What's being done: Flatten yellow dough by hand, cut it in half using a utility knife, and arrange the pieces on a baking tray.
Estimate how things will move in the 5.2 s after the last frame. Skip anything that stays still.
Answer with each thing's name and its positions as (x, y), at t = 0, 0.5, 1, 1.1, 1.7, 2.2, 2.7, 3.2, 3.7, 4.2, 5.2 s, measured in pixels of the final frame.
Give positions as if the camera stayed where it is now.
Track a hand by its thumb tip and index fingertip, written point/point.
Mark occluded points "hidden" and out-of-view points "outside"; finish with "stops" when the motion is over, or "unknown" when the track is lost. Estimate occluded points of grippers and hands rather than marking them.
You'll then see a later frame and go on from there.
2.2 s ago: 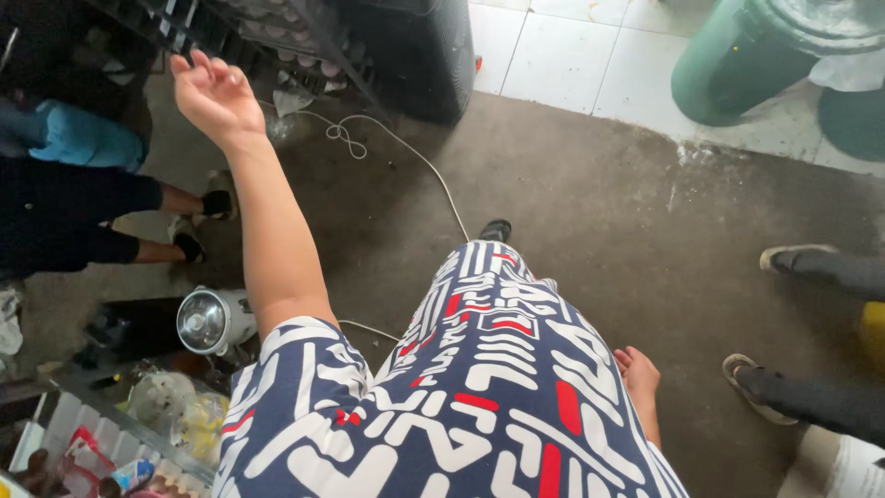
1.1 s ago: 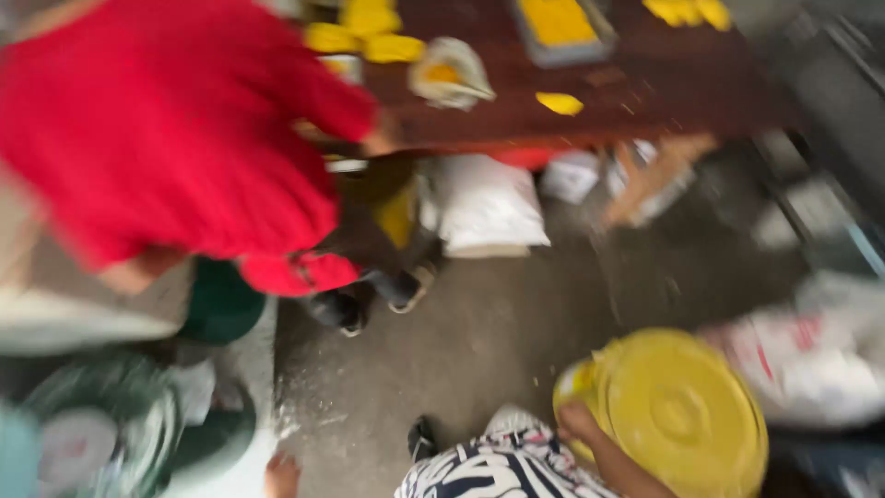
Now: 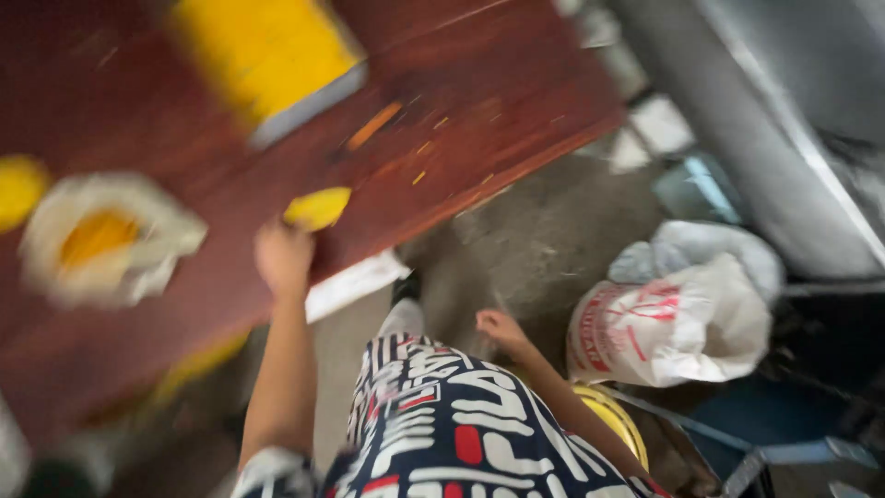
yellow half-moon dough piece: (318, 208) (331, 155) (361, 175) (368, 217) (354, 289) (400, 214) (520, 197) (412, 148) outside hidden hidden
gray metal baking tray: hidden hidden outside outside outside (626, 78) (583, 109) stops
left hand: (301, 222)/(284, 218) (306, 152)/(294, 160) (360, 200)/(335, 205) (364, 232)/(339, 241) (340, 298)/(316, 305) (393, 211)/(373, 205) (495, 185)/(477, 169) (367, 165)/(317, 143) (270, 209)/(249, 193) (270, 209)/(252, 195) (271, 205)/(257, 195)
right hand: (480, 318)/(479, 322) (667, 106)/(661, 102) outside outside outside (605, 177)/(598, 170) (569, 176)/(545, 180) (439, 141)/(414, 138) (287, 8)/outside (302, 97)/(272, 50) (297, 83)/(304, 52)

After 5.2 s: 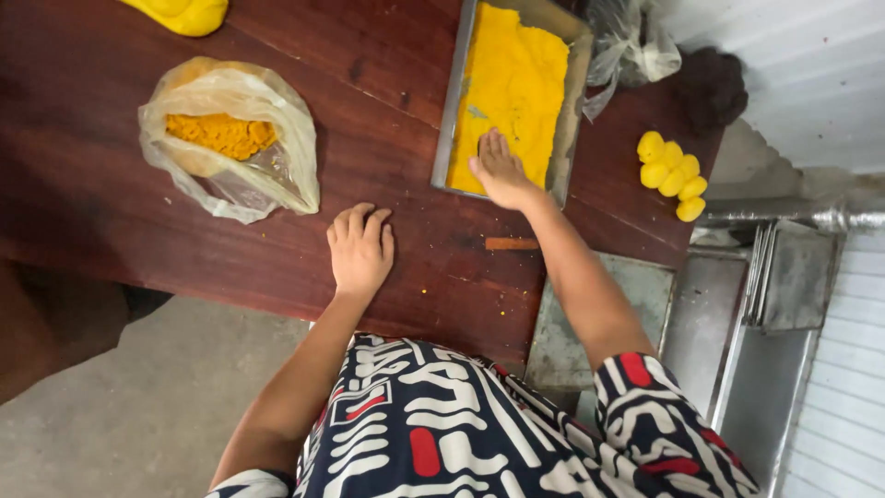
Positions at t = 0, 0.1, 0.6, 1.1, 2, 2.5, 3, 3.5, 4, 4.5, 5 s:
yellow half-moon dough piece: hidden hidden (521, 120) (532, 122) (642, 302) (631, 283) (640, 288) (626, 279) stops
yellow dough lump: (653, 174) (653, 174) (653, 174) (653, 174) (653, 174) (653, 174) (653, 174) (669, 177) (664, 198) (480, 294) (528, 292)
left hand: (388, 225)/(386, 209) (388, 225)/(386, 209) (389, 227)/(389, 212) (391, 220)/(394, 206) (589, 271)/(583, 263) (585, 260)/(585, 249) (592, 255)/(591, 244) (566, 275)/(560, 247) (412, 331)/(403, 313) (449, 320)/(447, 296) (523, 299)/(530, 271)
right hand: (482, 149)/(495, 126) (475, 154)/(489, 132) (579, 133)/(521, 107) (564, 114)/(517, 96) (615, 291)/(600, 279) (591, 286)/(595, 276) (608, 287)/(607, 281) (661, 190)/(678, 175) (656, 201)/(668, 190) (482, 295)/(481, 270) (566, 318)/(566, 305)

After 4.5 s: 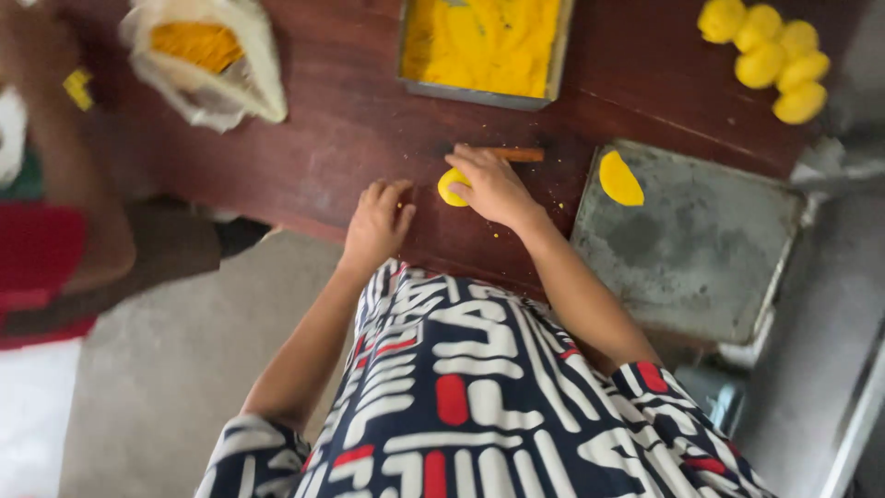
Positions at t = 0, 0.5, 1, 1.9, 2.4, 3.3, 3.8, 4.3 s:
yellow dough lump: (454, 187) (503, 194) (444, 189) (461, 186) (480, 170) (495, 173) (483, 159) (453, 169)
left hand: (415, 212)/(409, 184) (511, 196)/(513, 160) (509, 142)/(509, 89) (536, 117)/(532, 81) (478, 176)/(492, 138) (448, 162)/(443, 114) (462, 194)/(469, 151) (442, 183)/(439, 138)
right hand: (455, 187)/(453, 159) (575, 223)/(577, 210) (592, 217)/(594, 202) (578, 215)/(579, 199) (482, 177)/(502, 142) (456, 192)/(482, 153) (466, 206)/(487, 159) (459, 188)/(481, 147)

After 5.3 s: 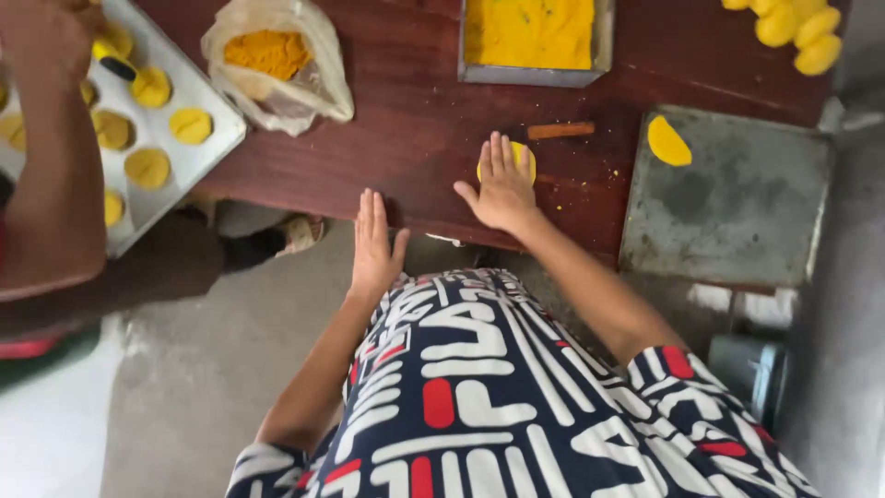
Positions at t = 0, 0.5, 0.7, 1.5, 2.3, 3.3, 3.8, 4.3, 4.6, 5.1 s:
yellow dough lump: (507, 165) (513, 174) (521, 173) (508, 156) (534, 172) (548, 206) (539, 200) (544, 223) stops
left hand: (401, 238)/(371, 200) (415, 232)/(395, 187) (436, 235)/(416, 190) (556, 195)/(543, 147) (536, 176)/(529, 132) (471, 215)/(463, 180) (447, 228)/(437, 201) (412, 309)/(389, 295) (407, 313)/(385, 297) (385, 307)/(365, 280)
right hand: (451, 201)/(482, 152) (459, 218)/(488, 172) (487, 222)/(512, 179) (589, 207)/(603, 179) (583, 219)/(595, 190) (546, 219)/(552, 190) (545, 211)/(547, 184) (524, 194)/(521, 168) (506, 221)/(501, 197) (480, 259)/(473, 234)

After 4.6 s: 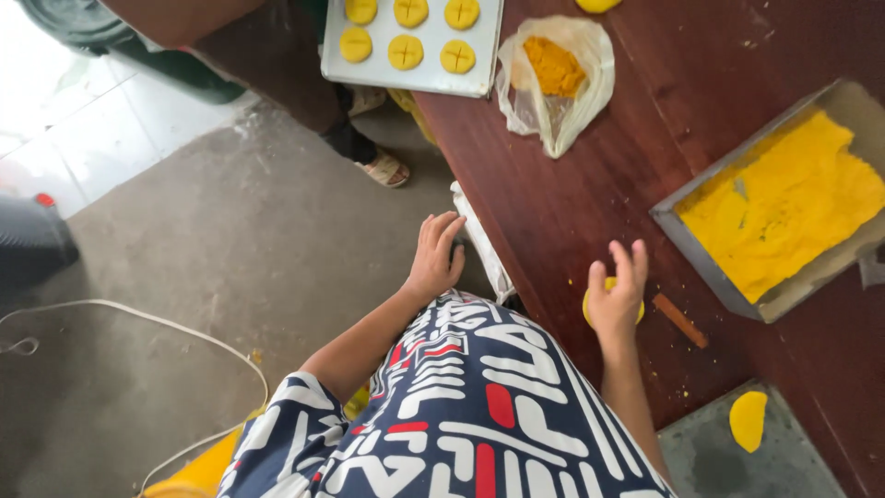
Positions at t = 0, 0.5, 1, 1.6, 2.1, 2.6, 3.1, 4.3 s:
yellow dough lump: (613, 303) (613, 303) (613, 303) (613, 303) (613, 303) (613, 303) (613, 303) (639, 350)
yellow utility knife: (411, 67) (411, 67) (411, 67) (411, 67) (411, 67) (476, 88) (529, 105) outside
left hand: (459, 248)/(462, 218) (444, 231)/(458, 195) (454, 236)/(473, 196) (459, 246)/(475, 201) (413, 253)/(406, 215) (436, 206)/(447, 183) (503, 131)/(514, 93) (633, 366)/(664, 338)
right hand: (598, 264)/(614, 244) (550, 268)/(564, 247) (517, 281)/(546, 238) (510, 277)/(545, 234) (511, 275)/(547, 231) (512, 269)/(536, 241) (515, 319)/(542, 306) (669, 484)/(701, 487)

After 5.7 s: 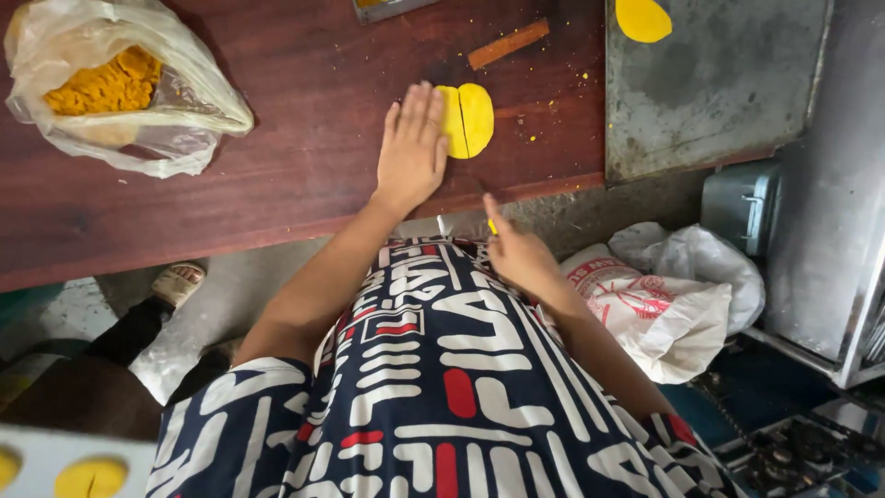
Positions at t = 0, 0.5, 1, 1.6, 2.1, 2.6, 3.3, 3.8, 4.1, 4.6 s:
yellow dough lump: (465, 120) (460, 138) (437, 161) outside outside outside (644, 164) (625, 139) (618, 139) (598, 164)
yellow half-moon dough piece: hidden (438, 144) (339, 157) (320, 177) (318, 184) (301, 149) (301, 149) (301, 149) (301, 149) (286, 174)
yellow utility knife: (491, 221) (531, 116) (514, 132) stops
left hand: (444, 138)/(435, 91) (432, 139)/(429, 119) (326, 164)/(323, 153) (279, 185)/(269, 174) (269, 192)/(260, 182) (293, 130)/(250, 100) (626, 145)/(616, 144) (617, 122)/(599, 114) (600, 119)/(588, 108) (259, 176)/(225, 175)
right hand: (492, 239)/(498, 187) (506, 119)/(508, 88) (440, 151)/(436, 134) outside (358, 31)/outside outside (726, 140)/(642, 130) (641, 137)/(630, 128) (631, 145)/(637, 135) (531, 153)/(532, 130)

